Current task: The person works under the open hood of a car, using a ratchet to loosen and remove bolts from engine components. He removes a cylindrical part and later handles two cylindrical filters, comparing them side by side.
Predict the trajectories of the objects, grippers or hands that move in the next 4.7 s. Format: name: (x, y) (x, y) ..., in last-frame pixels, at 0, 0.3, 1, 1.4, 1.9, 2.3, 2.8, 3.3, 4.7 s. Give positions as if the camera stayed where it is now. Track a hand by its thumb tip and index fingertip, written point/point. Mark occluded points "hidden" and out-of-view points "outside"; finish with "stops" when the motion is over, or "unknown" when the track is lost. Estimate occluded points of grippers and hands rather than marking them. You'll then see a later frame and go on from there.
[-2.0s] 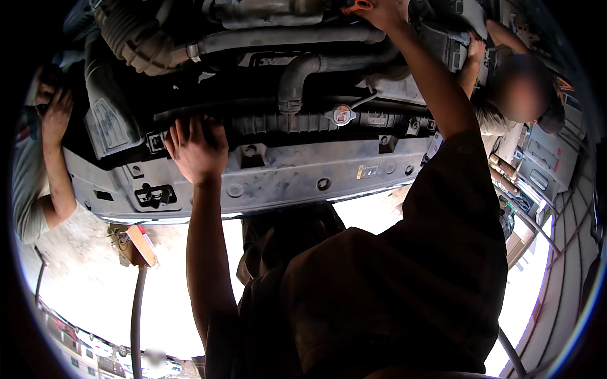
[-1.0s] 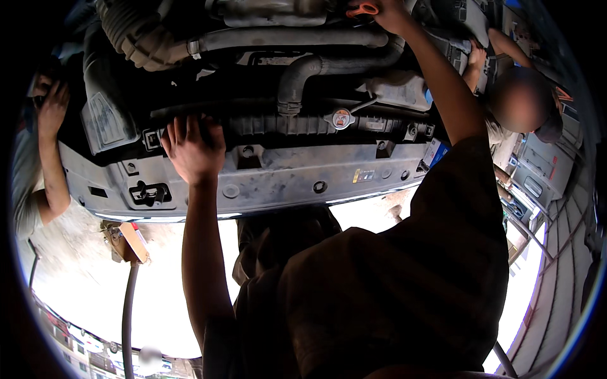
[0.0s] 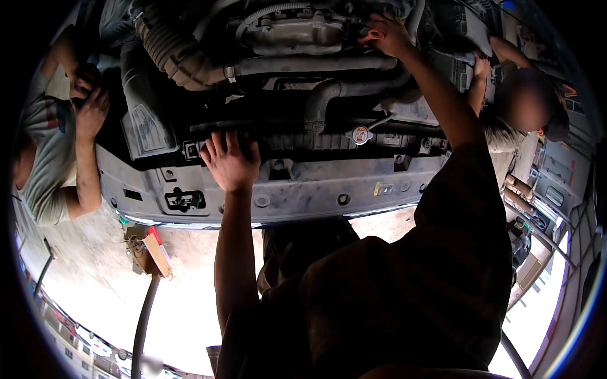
left hand: (246, 136)/(234, 127) (247, 136)/(234, 128) (245, 136)/(234, 128) (244, 135)/(232, 127) (245, 135)/(233, 127) (245, 135)/(233, 128) (244, 135)/(232, 129) (242, 136)/(229, 126) (346, 26)/(333, 7)
right hand: (368, 35)/(366, 25) (372, 37)/(369, 26) (367, 38)/(371, 28) (372, 35)/(366, 26) (377, 33)/(363, 27) (374, 35)/(368, 26) (370, 36)/(369, 23) (405, 50)/(393, 39) (360, 133)/(371, 111)

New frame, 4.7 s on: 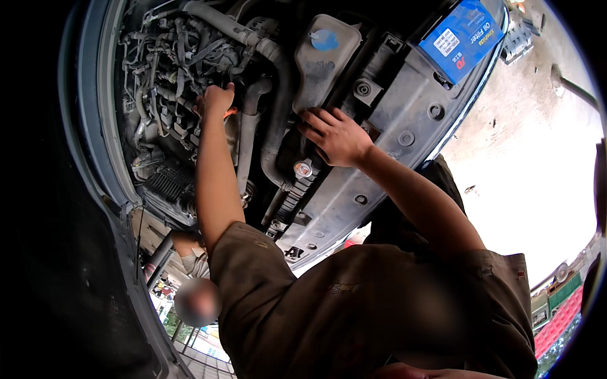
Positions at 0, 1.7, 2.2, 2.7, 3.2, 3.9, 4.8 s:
left hand: (235, 87)/(218, 89) (235, 86)/(222, 101) (242, 94)/(227, 102) (236, 93)/(221, 85) (241, 89)/(224, 81) (232, 78)/(217, 80) (221, 73)/(213, 72)
right hand: (319, 145)/(303, 126) (319, 148)/(303, 133) (320, 148)/(303, 129) (321, 145)/(304, 130) (320, 145)/(304, 129) (321, 144)/(304, 125) (230, 82)/(222, 39)

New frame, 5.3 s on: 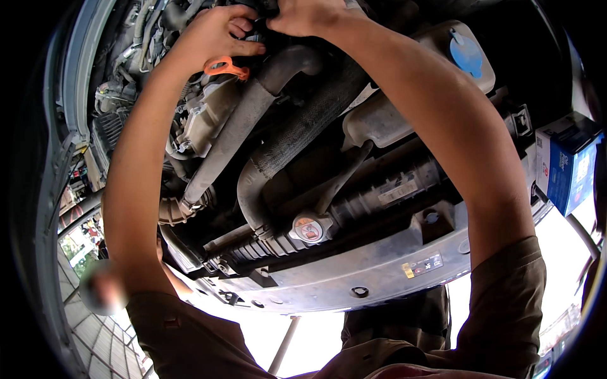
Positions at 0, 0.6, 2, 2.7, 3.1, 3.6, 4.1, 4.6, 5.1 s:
left hand: (255, 49)/(251, 22) (267, 40)/(235, 41) (263, 44)/(259, 16) (262, 44)/(242, 43) (262, 48)/(238, 44) (255, 51)/(244, 37) (248, 62)/(238, 48) (250, 54)/(236, 42) (255, 43)/(239, 40)
right hand: (269, 20)/outside (272, 20)/outside (277, 14)/outside (271, 15)/outside (266, 20)/outside (269, 19)/(261, 5) (254, 24)/(253, 16) (263, 17)/(259, 9) (261, 20)/(252, 13)

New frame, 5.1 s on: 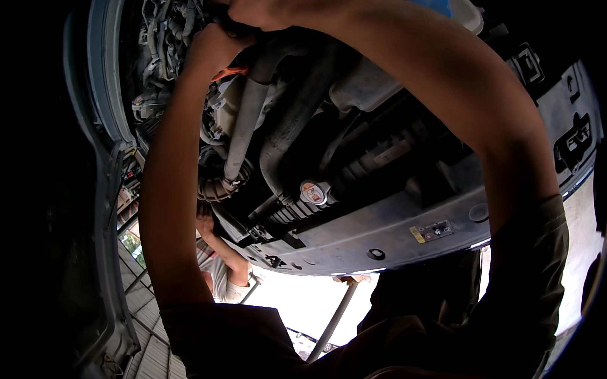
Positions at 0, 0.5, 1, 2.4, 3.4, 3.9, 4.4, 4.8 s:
left hand: (252, 38)/(239, 38) (253, 36)/(247, 36) (254, 41)/(246, 42) (260, 39)/(247, 42) (255, 47)/(232, 20) (249, 40)/(220, 19) (253, 40)/(236, 26) (253, 49)/(235, 39)
right hand: (247, 19)/(239, 15) (249, 17)/(241, 11) (254, 17)/(246, 10) (259, 15)/(249, 10) (259, 14)/(242, 9) (254, 14)/(235, 8) (250, 16)/(227, 11) (247, 15)/(222, 11)

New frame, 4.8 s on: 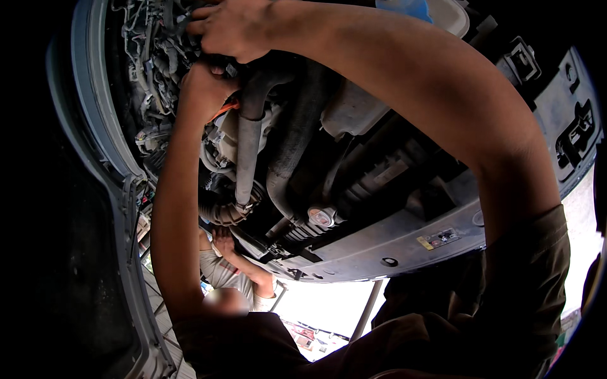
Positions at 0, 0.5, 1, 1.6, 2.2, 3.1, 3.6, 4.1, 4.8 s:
left hand: (241, 78)/(221, 70) (236, 68)/(215, 61) (238, 69)/(217, 58) (239, 71)/(225, 51) (247, 69)/(225, 44) (238, 70)/(228, 66) (247, 79)/(234, 57) stops
right hand: (227, 46)/(202, 45) (236, 45)/(214, 41) (232, 46)/(213, 43) (236, 45)/(212, 42) (234, 43)/(210, 40) (223, 56)/(213, 47) (235, 53)/(224, 42) stops

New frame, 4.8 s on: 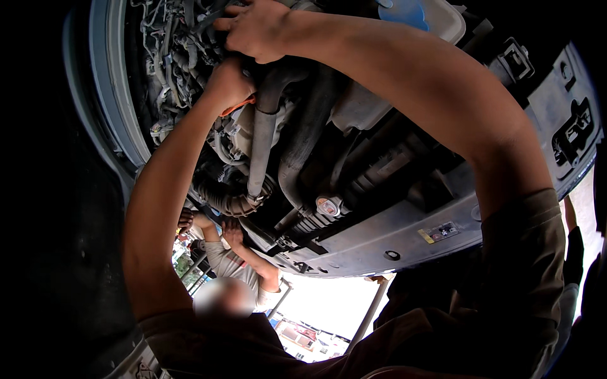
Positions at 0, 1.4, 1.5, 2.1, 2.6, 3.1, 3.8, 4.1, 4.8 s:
left hand: (253, 81)/(247, 57) (260, 82)/(235, 58) (256, 82)/(232, 63) (252, 81)/(228, 67) (244, 84)/(228, 69) (309, 208)/(283, 202) (319, 206)/(305, 198) (318, 208)/(306, 201) (320, 208)/(311, 202)
right hand: (251, 53)/(239, 44) (249, 55)/(239, 43) (250, 56)/(238, 44) (257, 66)/(238, 57) (259, 73)/(238, 61) (280, 62)/(234, 56) (289, 58)/(246, 52) stops

